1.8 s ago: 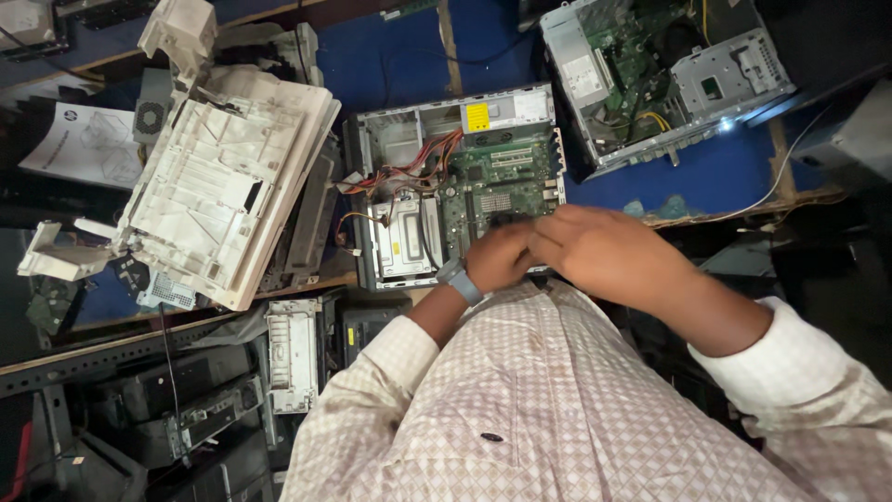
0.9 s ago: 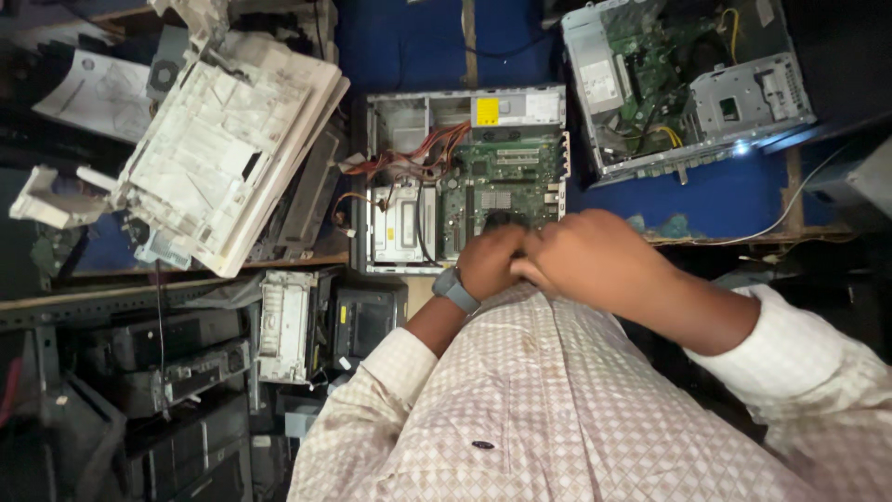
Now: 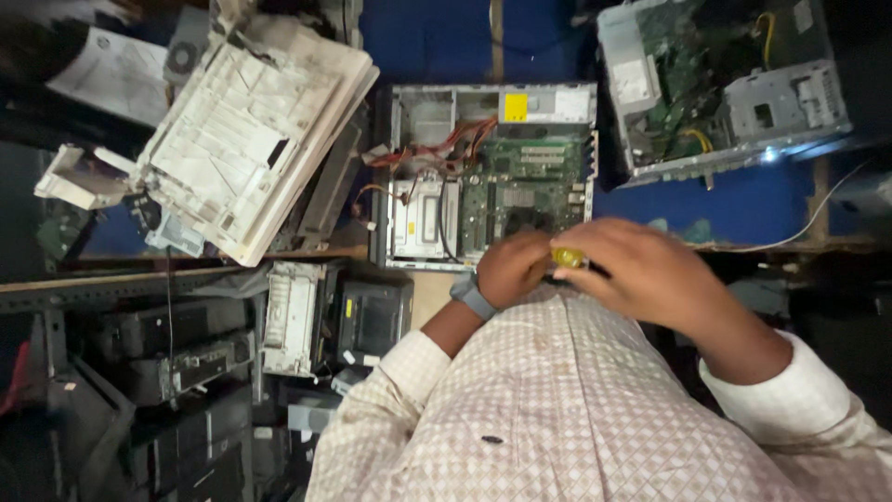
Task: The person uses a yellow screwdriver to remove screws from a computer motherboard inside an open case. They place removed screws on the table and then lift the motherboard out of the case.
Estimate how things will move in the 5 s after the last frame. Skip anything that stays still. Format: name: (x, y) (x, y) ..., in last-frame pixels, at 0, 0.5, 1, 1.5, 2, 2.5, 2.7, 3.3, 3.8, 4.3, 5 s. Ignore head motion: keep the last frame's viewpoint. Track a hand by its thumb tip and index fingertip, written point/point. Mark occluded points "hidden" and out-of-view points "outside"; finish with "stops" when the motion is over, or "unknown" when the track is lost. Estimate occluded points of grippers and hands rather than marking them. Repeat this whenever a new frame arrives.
yellow screwdriver: (567, 257) (530, 178) (527, 178) (529, 181) (531, 191) (547, 193) (547, 194) (545, 196) (544, 177) hidden hidden
left hand: (548, 261)/(558, 250) (521, 199)/(526, 183) (521, 198)/(524, 189) (524, 203)/(524, 193) (528, 209)/(529, 200) (524, 210)/(529, 193) (528, 211)/(534, 195) (530, 209)/(535, 196) (517, 204)/(532, 192) (528, 211)/(532, 205) (534, 207)/(534, 200)
right hand: (560, 280)/(556, 241) (526, 189)/(519, 146) (522, 183)/(516, 146) (524, 187)/(516, 150) (527, 196)/(518, 160) (518, 184)/(525, 190) (518, 166)/(533, 200) (504, 196)/(524, 191) (513, 182)/(528, 173) (503, 164)/(533, 200) (538, 208)/(500, 175)

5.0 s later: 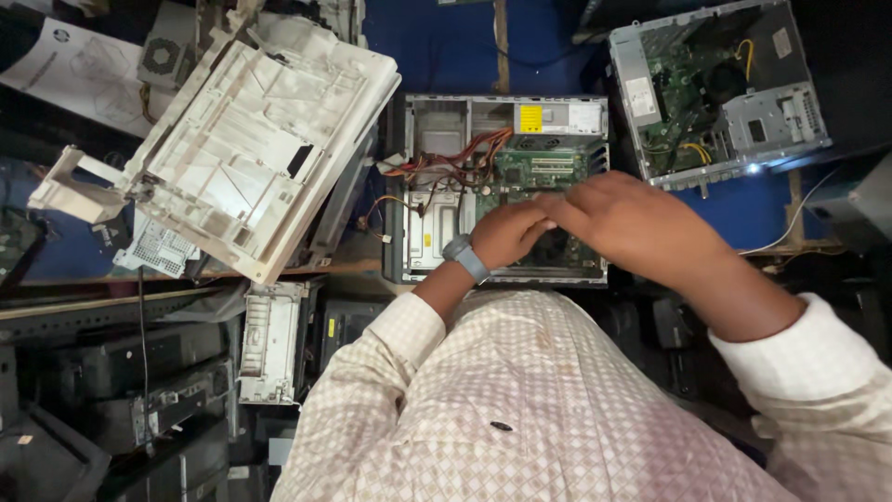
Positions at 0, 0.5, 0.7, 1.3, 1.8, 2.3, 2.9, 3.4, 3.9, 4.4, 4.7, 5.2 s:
left hand: (554, 226)/(553, 219) (557, 232)/(552, 212) (550, 231)/(555, 214) (543, 227)/(548, 208) (534, 230)/(548, 223) (546, 231)/(555, 217) (551, 227)/(551, 207) (552, 225)/(553, 212) (535, 230)/(540, 218) (530, 228)/(538, 217) (540, 235)/(537, 214) (542, 235)/(532, 221)
right hand: (582, 227)/(545, 196) (564, 230)/(561, 218) (578, 235)/(550, 217) (567, 241)/(544, 223) (536, 233)/(548, 211) (578, 236)/(547, 212) (553, 224)/(558, 211) (552, 237)/(572, 209) (564, 240)/(536, 222) (569, 239)/(548, 220) (563, 234)/(545, 223) (555, 229)/(539, 207)

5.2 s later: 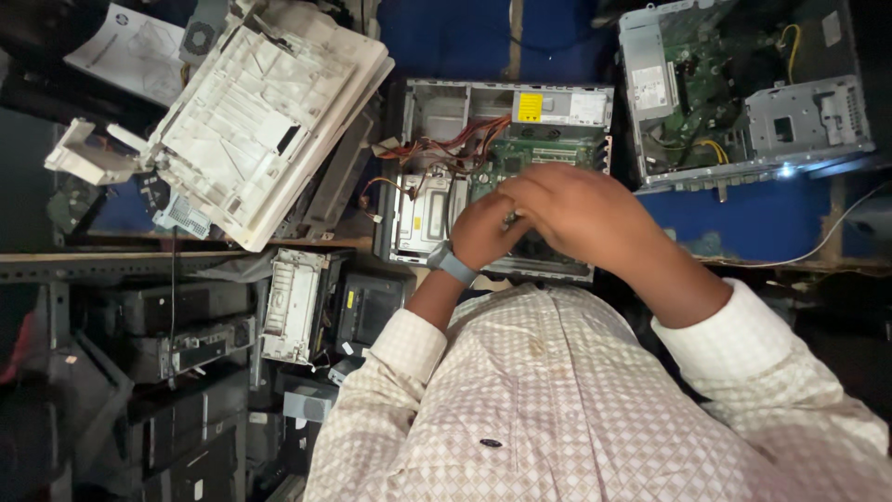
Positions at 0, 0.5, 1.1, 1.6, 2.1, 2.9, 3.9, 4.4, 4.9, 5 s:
yellow screwdriver: (516, 215) (532, 205) (542, 216) (552, 234) (545, 229) (563, 214) (502, 246) (494, 231) (443, 237) (438, 233)
black CPU cooling fan: (534, 244) (534, 244) (543, 238) (556, 221) (568, 206) (730, 251) (727, 206) (710, 215) (702, 218) (702, 218)
left hand: (529, 221)/(521, 207) (527, 219)/(528, 204) (530, 225)/(530, 213) (542, 240)/(554, 226) (544, 254)/(560, 238) (573, 256)/(581, 242) (509, 260)/(520, 246) (503, 232)/(507, 229) (471, 233)/(464, 225) (465, 233)/(461, 227)
right hand: (524, 215)/(509, 192) (517, 216)/(530, 185) (532, 256)/(546, 197) (530, 256)/(531, 224) (567, 230)/(582, 188) (737, 259)/(748, 251) (684, 216)/(735, 212) (667, 242)/(733, 237) (637, 267)/(622, 268) (627, 265)/(610, 271)

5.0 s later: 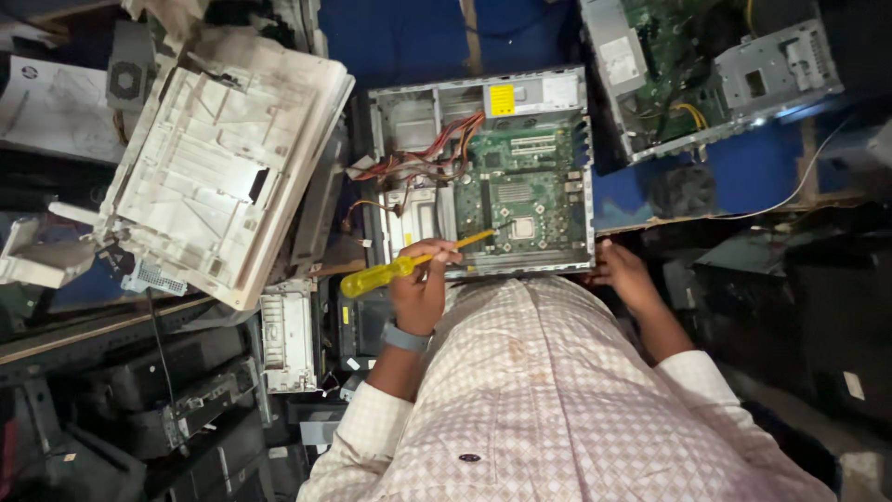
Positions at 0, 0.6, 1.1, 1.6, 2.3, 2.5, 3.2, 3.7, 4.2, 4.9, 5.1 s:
yellow screwdriver: (415, 261) (474, 256) (509, 239) (586, 237) (593, 241) (593, 243) (594, 262) (573, 263) (595, 250) (572, 263) (568, 259)
left hand: (443, 256)/(437, 251) (466, 268)/(470, 253) (498, 253)/(496, 243) (563, 250)/(569, 239) (572, 253)/(580, 244) (573, 253)/(580, 246) (574, 264)/(589, 251) (574, 269)/(576, 260) (572, 257)/(588, 248) (557, 268)/(570, 256) (556, 266)/(568, 255)
right hand: (608, 247)/(593, 253) (485, 287)/(474, 242) (498, 253)/(495, 227) (572, 244)/(577, 222) (577, 247)/(587, 226) (578, 249)/(588, 228) (581, 271)/(588, 241) (599, 255)/(586, 265) (571, 255)/(605, 253) (599, 294)/(576, 272) (569, 284)/(589, 267)

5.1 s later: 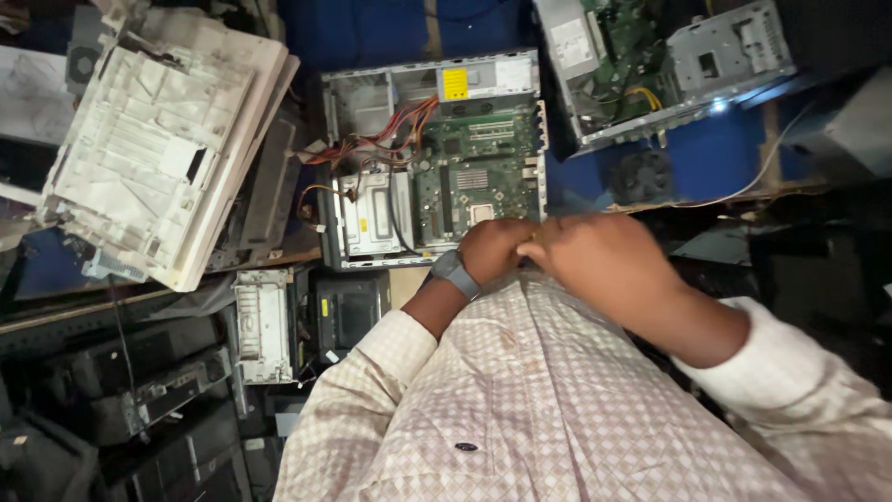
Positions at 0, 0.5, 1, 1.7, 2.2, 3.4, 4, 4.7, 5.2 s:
yellow screwdriver: (537, 238) hidden hidden hidden hidden (531, 232) (464, 262) (454, 273) (438, 258)
left hand: (529, 249)/(541, 237) (528, 257)/(532, 243) (520, 248)/(529, 236) (521, 242)/(525, 223) (528, 245)/(529, 227) (525, 242)/(525, 232) (498, 258)/(493, 245) (494, 264)/(489, 254) (472, 251)/(464, 244)
right hand: (531, 261)/(553, 244) (538, 264)/(551, 242) (536, 267)/(517, 244) (519, 252)/(513, 230) (528, 244)/(509, 219) (557, 244)/(527, 206) (558, 221)/(545, 229) (586, 218)/(581, 211) (691, 174)/(692, 176)

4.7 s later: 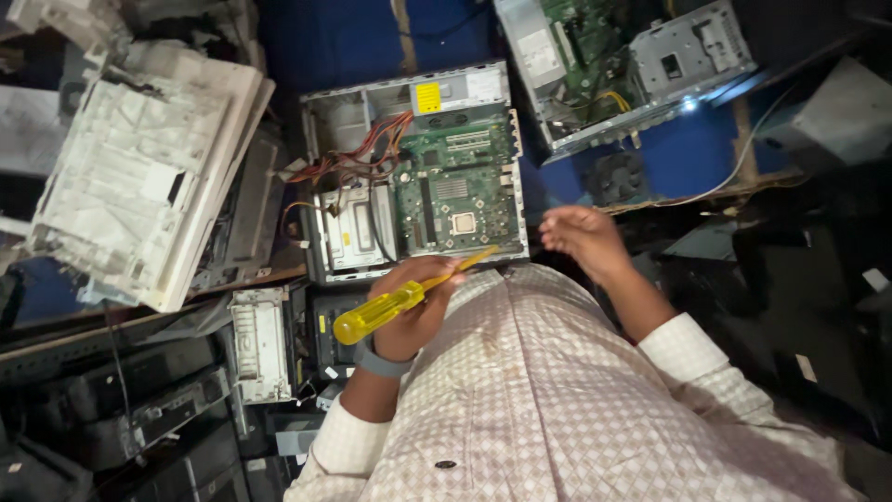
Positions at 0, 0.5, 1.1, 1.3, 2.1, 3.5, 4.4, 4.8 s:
yellow screwdriver: (415, 290) (404, 274) (389, 272) (394, 263) (466, 146) (520, 135) (518, 152) (529, 153)
left hand: (456, 278)/(449, 269) (438, 265)/(429, 258) (424, 259)/(416, 254) (419, 256)/(412, 247) (464, 167)/(469, 148) (510, 159)/(512, 151) (506, 167)/(511, 159) (512, 169)/(515, 161)
right hand: (559, 222)/(553, 216) (663, 171)/(664, 173) (671, 175)/(682, 170) (705, 177)/(716, 172) (446, 153)/(434, 115) (500, 134)/(499, 108) (497, 152)/(503, 125) (503, 144)/(510, 129)

